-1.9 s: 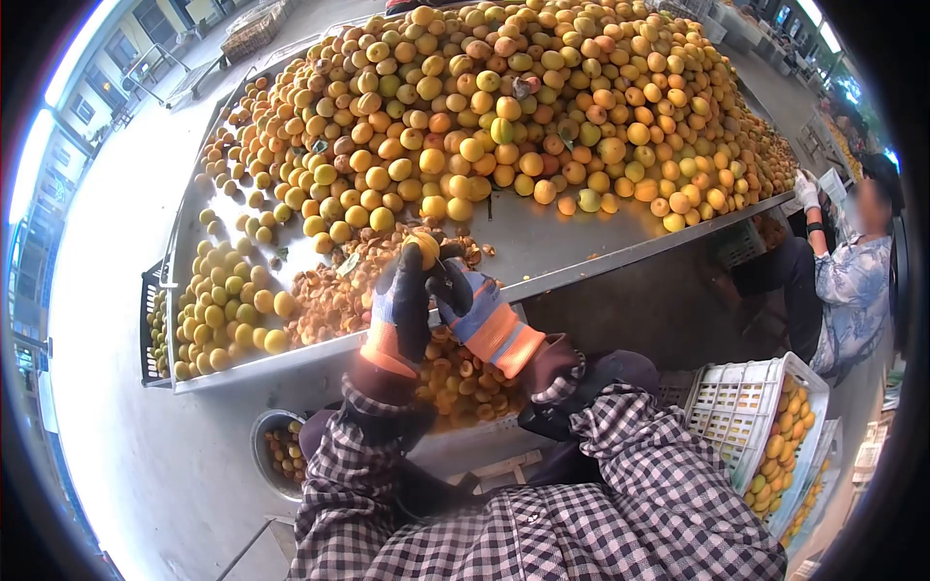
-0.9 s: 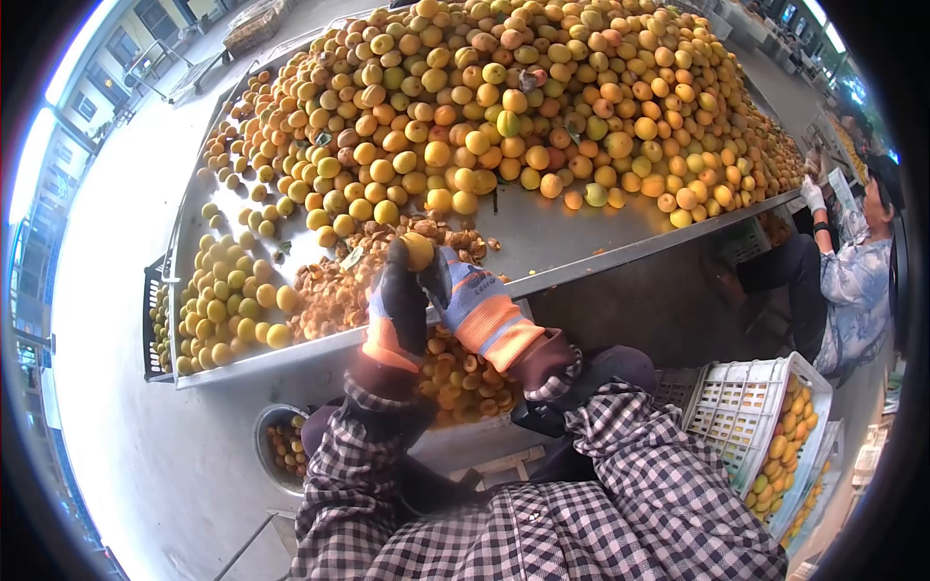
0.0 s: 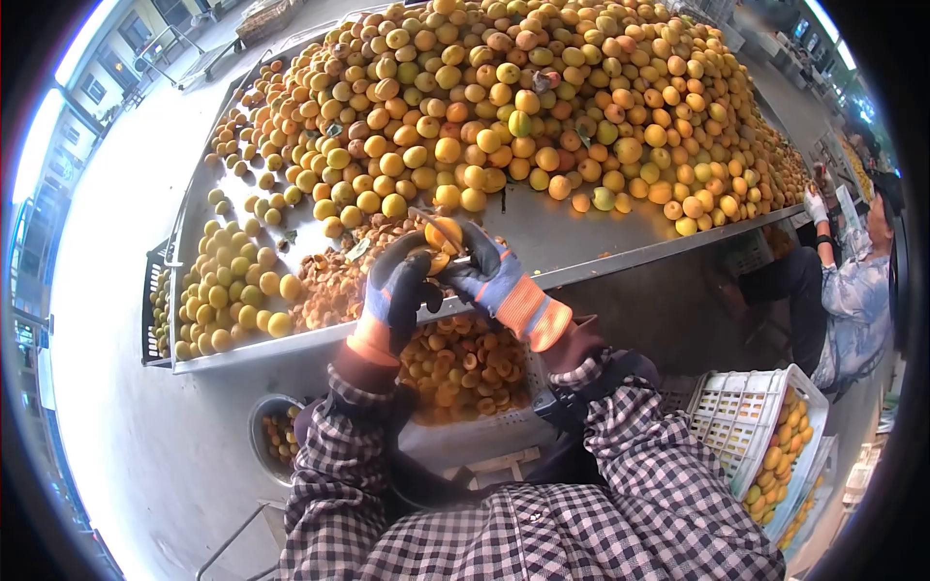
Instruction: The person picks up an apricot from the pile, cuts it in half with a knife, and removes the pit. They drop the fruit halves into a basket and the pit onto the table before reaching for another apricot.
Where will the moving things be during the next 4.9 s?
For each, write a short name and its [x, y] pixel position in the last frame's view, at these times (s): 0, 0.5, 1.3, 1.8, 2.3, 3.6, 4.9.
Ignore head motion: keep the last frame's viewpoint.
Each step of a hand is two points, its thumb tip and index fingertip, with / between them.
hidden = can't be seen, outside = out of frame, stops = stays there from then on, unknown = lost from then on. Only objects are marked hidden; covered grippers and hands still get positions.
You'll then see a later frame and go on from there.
curved knife with red handle: [456, 259] [483, 255] [546, 193] [530, 202] [545, 168] [440, 239] [430, 254]
yellow-orange apricot: [440, 241] [417, 263] [464, 285] [465, 277] [417, 255] hidden hidden
left hand: [420, 255]/[434, 238] [435, 271]/[433, 238] [484, 296]/[478, 267] [465, 289]/[466, 259] [427, 266]/[412, 239] [398, 255]/[389, 224] [403, 253]/[420, 232]
right hand: [437, 272]/[436, 224] [470, 270]/[455, 240] [524, 189]/[499, 181] [521, 188]/[502, 196] [527, 159]/[519, 166] [440, 267]/[436, 241] [428, 287]/[422, 263]

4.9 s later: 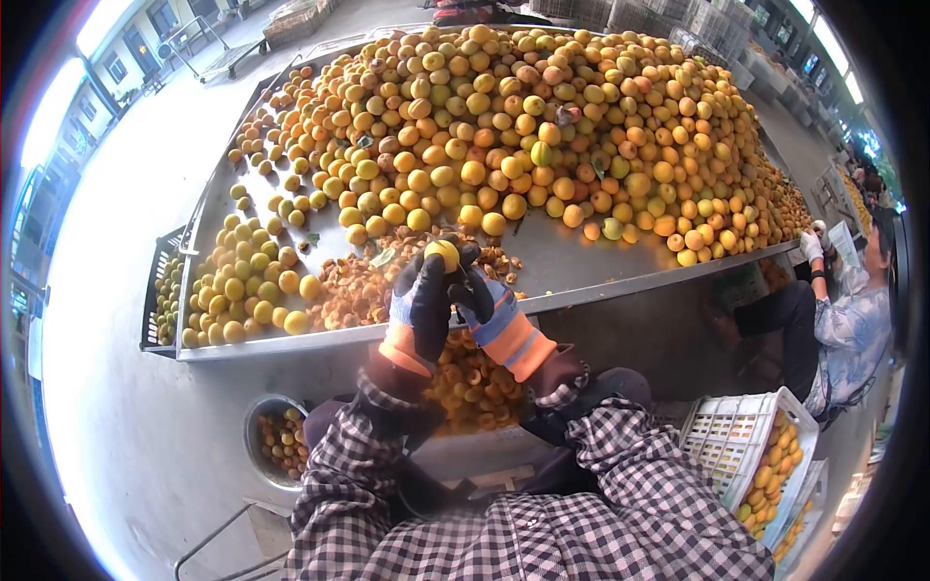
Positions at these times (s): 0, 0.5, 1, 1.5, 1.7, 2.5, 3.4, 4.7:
curved knife with red handle: [459, 266] [460, 272] [464, 271] [467, 271] [469, 271] [504, 265] [485, 271] [567, 214]
yellow apricot: [442, 257] [448, 261] [447, 260] [453, 262] [456, 260] [447, 266] [454, 267] [486, 286]
left hand: [440, 261]/[453, 244] [438, 256]/[458, 254] [433, 256]/[461, 262] [466, 269]/[461, 246] [459, 268]/[453, 240] [463, 276]/[433, 216] [459, 271]/[463, 259] [500, 294]/[498, 274]
right hand: [454, 296]/[451, 273] [455, 296]/[457, 273] [446, 296]/[456, 277] [459, 293]/[471, 249] [453, 292]/[460, 250] [483, 293]/[471, 257] [470, 277]/[474, 265] [540, 210]/[526, 202]

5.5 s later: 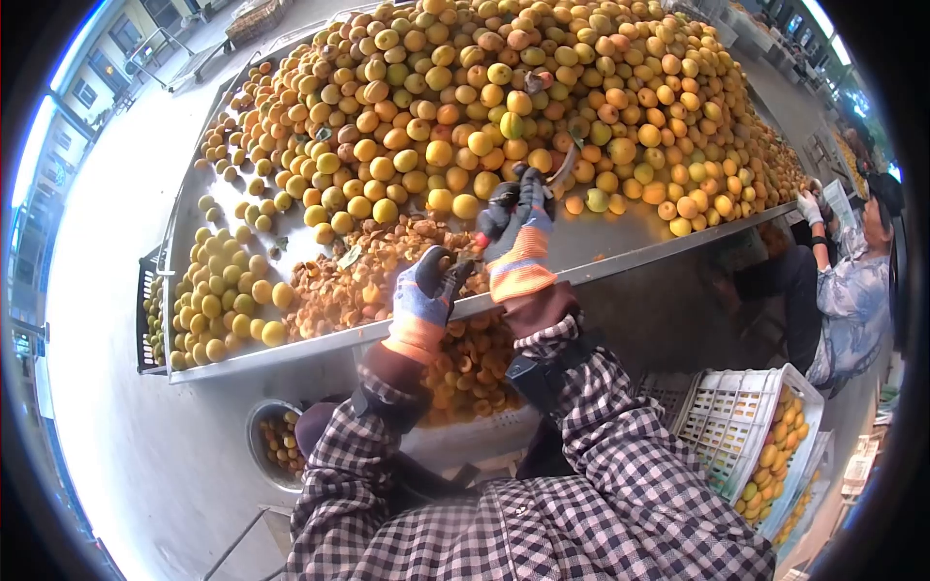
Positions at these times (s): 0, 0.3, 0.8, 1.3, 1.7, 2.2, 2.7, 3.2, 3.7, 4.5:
curved knife with red handle: [543, 183] [536, 164] [430, 178] [453, 183] [440, 239] [422, 259] [422, 263] [419, 262] hidden hidden
yellow apricot: [446, 266] [413, 268] hidden hidden hidden hidden hidden hidden hidden hidden
yellow apricot: [440, 200] [440, 200] [433, 201] [415, 215] [379, 251] [388, 254] [394, 257] [394, 255] [403, 257] [396, 250]
left hand: [463, 268]/[449, 260] [428, 267]/[412, 260] [437, 303]/[447, 281] [400, 251]/[385, 224] [394, 264]/[386, 227] [404, 268]/[392, 229] [406, 265]/[400, 239] [384, 254]/[412, 239] [390, 254]/[417, 243] [378, 244]/[408, 244]
right hand: [533, 170]/[516, 171] [509, 161]/[509, 160] [428, 206]/[448, 181] [424, 229]/[431, 191] [436, 257]/[434, 238] [432, 290]/[428, 260] [424, 292]/[417, 267] [419, 292]/[414, 265] [420, 291]/[419, 270] [417, 293]/[428, 263]

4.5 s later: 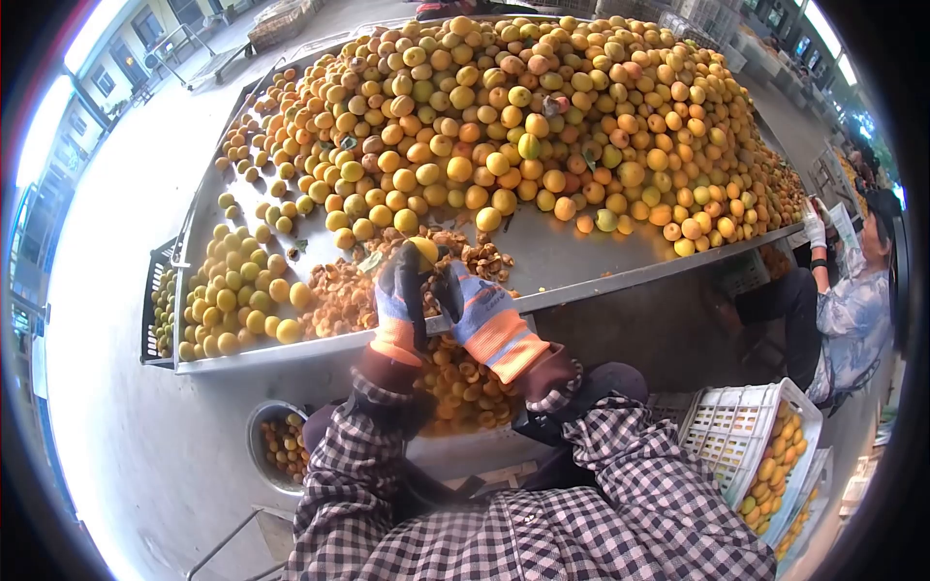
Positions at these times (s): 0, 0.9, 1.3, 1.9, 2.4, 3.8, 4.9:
curved knife with red handle: hidden hidden hidden hidden hidden [496, 275] [521, 227]
yellow apricot: [421, 254] [436, 262] [439, 268] [432, 270] [441, 292] [426, 304] [438, 292]
left hand: [405, 247]/[431, 250] [440, 265]/[442, 258] [444, 272]/[444, 266] [441, 274]/[440, 266] [448, 301]/[444, 275] [436, 318]/[441, 278] [452, 302]/[452, 271]
right hand: [438, 297]/[449, 269] [443, 299]/[449, 239] [444, 303]/[444, 255] [443, 305]/[437, 265] [454, 326]/[448, 290] [488, 291]/[477, 263] [492, 232]/[492, 215]

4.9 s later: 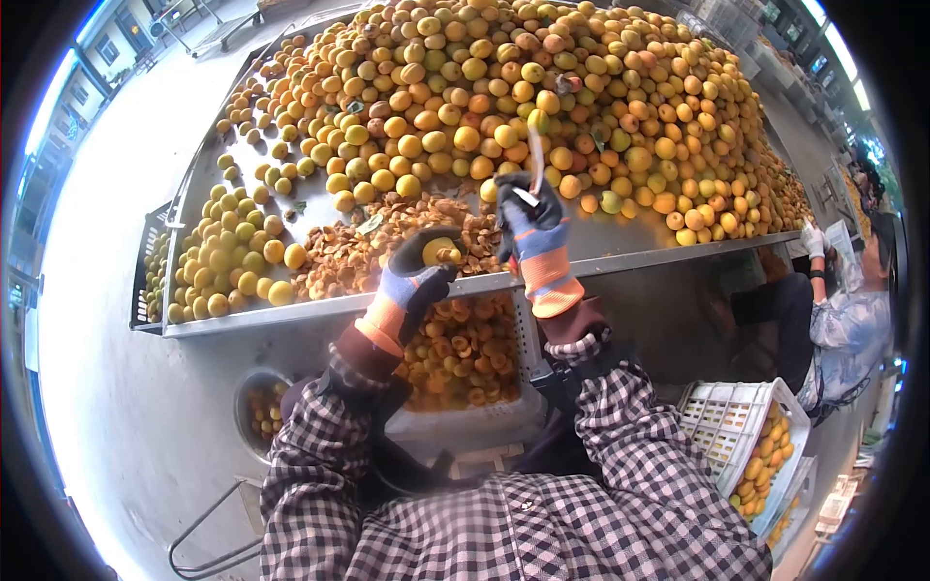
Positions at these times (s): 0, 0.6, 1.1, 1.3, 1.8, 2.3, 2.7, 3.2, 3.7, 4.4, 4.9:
curved knife with red handle: [530, 193] [555, 193] [549, 182] [550, 194] [536, 181] [539, 204] [533, 214] [560, 193] [566, 172] [510, 178] [506, 181]
yellow apricot: [440, 254] [467, 270] [471, 268] [478, 268] [464, 271] [479, 279] [481, 283] [456, 248] [430, 238] [421, 258] [429, 264]
left hand: [455, 264]/[456, 234] [486, 281]/[484, 259] [484, 278]/[482, 252] [487, 278]/[485, 250] [489, 278]/[480, 253] [488, 291]/[491, 260] [490, 293]/[496, 260] [469, 255]/[460, 237] [441, 242]/[446, 229] [423, 215]/[432, 248] [437, 231]/[447, 259]
right hand: [501, 196]/[502, 179] [521, 188]/[503, 182] [541, 176]/[521, 198] [548, 183]/[524, 202] [524, 182]/[502, 198] [532, 193]/[516, 210] [525, 197]/[513, 218] [555, 179]/[536, 195] [555, 163]/[543, 177] [497, 190]/[510, 172] [494, 201]/[504, 176]

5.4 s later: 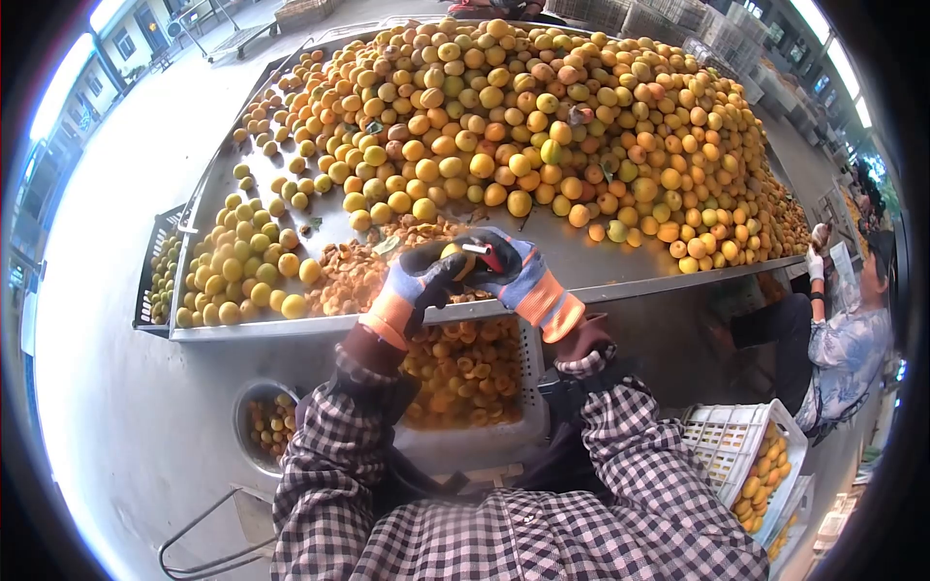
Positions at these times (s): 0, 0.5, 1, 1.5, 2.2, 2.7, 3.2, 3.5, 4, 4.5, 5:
curved knife with red handle: [481, 251] [486, 248] [476, 257] [468, 261] stops
yellow-orange apricot: [455, 260] [447, 242] [448, 251] [452, 252] [447, 247] [453, 248] [445, 247] [455, 251] [447, 245] [465, 250] [457, 247]
left hand: [462, 256]/[462, 247] [456, 256]/[451, 219] [455, 262]/[459, 226] [457, 264]/[461, 229] [446, 251]/[457, 233] [457, 257]/[463, 235] [453, 251]/[454, 239] [443, 243]/[464, 260] [436, 232]/[456, 251] [476, 261]/[473, 239] [459, 253]/[458, 229]
right hand: [469, 274]/[466, 233] [487, 271]/[483, 246] [484, 287]/[479, 262] [474, 292]/[469, 269] [459, 289]/[458, 265] [466, 288]/[465, 263] [454, 290]/[461, 267] [453, 286]/[463, 266] [448, 284]/[458, 265] [469, 280]/[489, 239] [455, 281]/[462, 236]

